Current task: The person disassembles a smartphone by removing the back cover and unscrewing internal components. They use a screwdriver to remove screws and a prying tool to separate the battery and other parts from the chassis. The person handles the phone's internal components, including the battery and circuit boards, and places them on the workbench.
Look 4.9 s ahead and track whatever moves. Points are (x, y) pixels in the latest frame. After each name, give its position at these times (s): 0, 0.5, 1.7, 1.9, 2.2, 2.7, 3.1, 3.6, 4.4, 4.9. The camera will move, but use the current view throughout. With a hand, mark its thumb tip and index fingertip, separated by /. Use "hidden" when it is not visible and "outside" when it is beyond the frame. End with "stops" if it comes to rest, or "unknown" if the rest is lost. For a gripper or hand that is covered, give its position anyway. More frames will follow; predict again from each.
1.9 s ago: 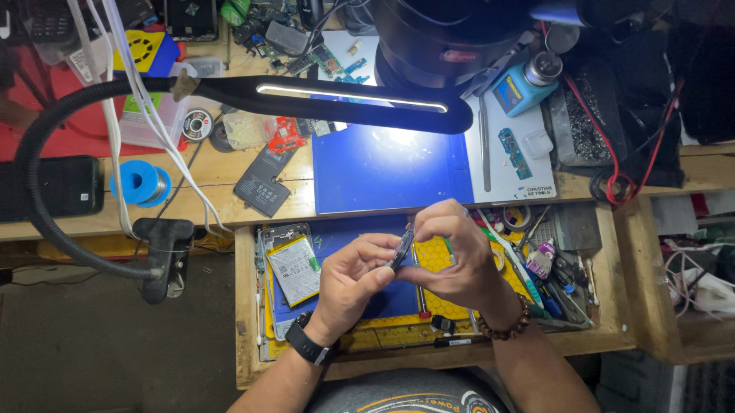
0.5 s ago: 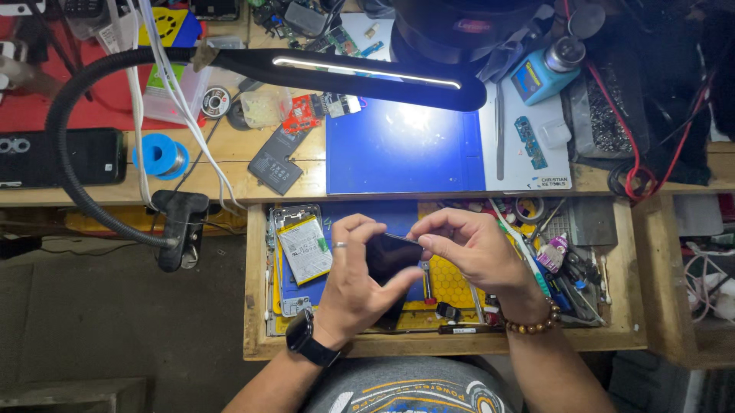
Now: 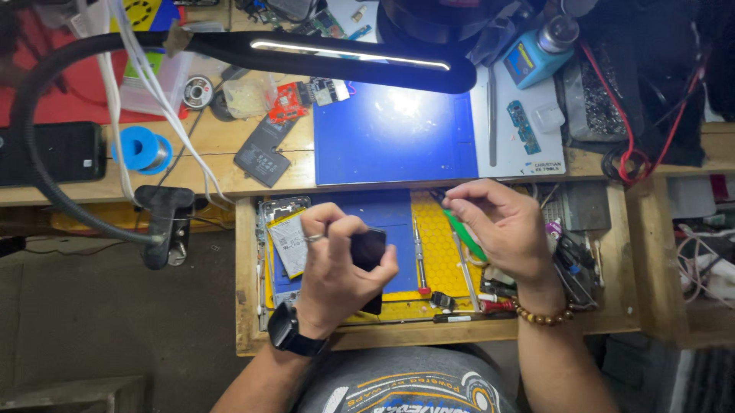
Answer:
black smartphone: (369, 262) (352, 257) (350, 282) (350, 285) (350, 289) (349, 290) (348, 290) (346, 290) stops
silver craft knife: (465, 273) (468, 257) (451, 256) (448, 268) (439, 274) (428, 288) (422, 296) (423, 265) (405, 331) (400, 336)
left hand: (389, 248)/(359, 224) (372, 236)/(336, 214) (374, 244)/(347, 232) (370, 247)/(341, 235) (368, 251)/(338, 239) (365, 255)/(337, 238) (364, 258)/(336, 240) (347, 255)/(341, 245) (347, 239)/(335, 241) (347, 235)/(333, 243)
right hand: (453, 207)/(448, 197) (462, 267)/(470, 257) (428, 244)/(417, 230) (411, 254)/(404, 240) (402, 265)/(404, 251) (386, 274)/(391, 266) (379, 280)/(384, 269) (392, 262)/(394, 253) (368, 293)/(379, 285) (362, 298)/(371, 288)

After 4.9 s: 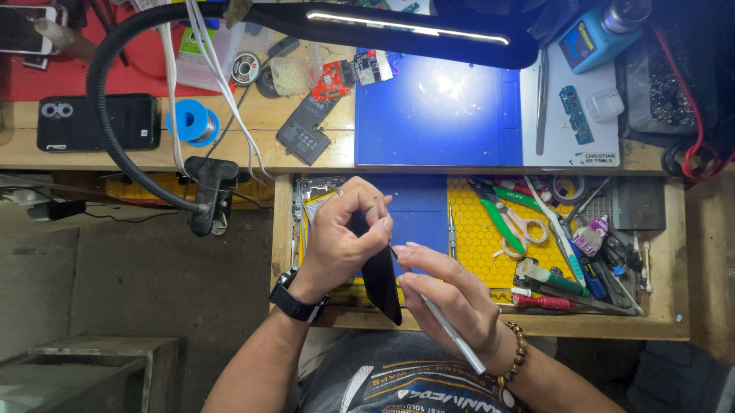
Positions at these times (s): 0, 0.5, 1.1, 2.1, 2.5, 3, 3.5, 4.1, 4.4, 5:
black smartphone: (380, 272) (377, 269) (379, 270) (377, 269) (376, 270) (376, 269) (377, 268) (378, 268) (376, 269) (378, 235)
silver craft knife: (441, 317) (420, 323) (446, 289) (446, 287) (448, 284) (450, 278) (445, 300) (448, 298) (447, 299) (468, 269)
left hand: (390, 220)/(375, 227) (388, 215)/(373, 222) (385, 210)/(372, 220) (386, 218)/(374, 218) (388, 218)/(373, 219) (386, 217)/(370, 219) (384, 212)/(371, 216) (382, 208)/(376, 217) (383, 214)/(372, 215) (389, 233)/(361, 196)
right hand: (400, 282)/(412, 272) (393, 280)/(400, 271) (403, 267)/(410, 261) (404, 264)/(408, 258) (405, 266)/(408, 262) (406, 272)/(405, 268) (403, 281)/(407, 277) (405, 286)/(408, 282) (402, 285)/(404, 279) (414, 258)/(418, 249)

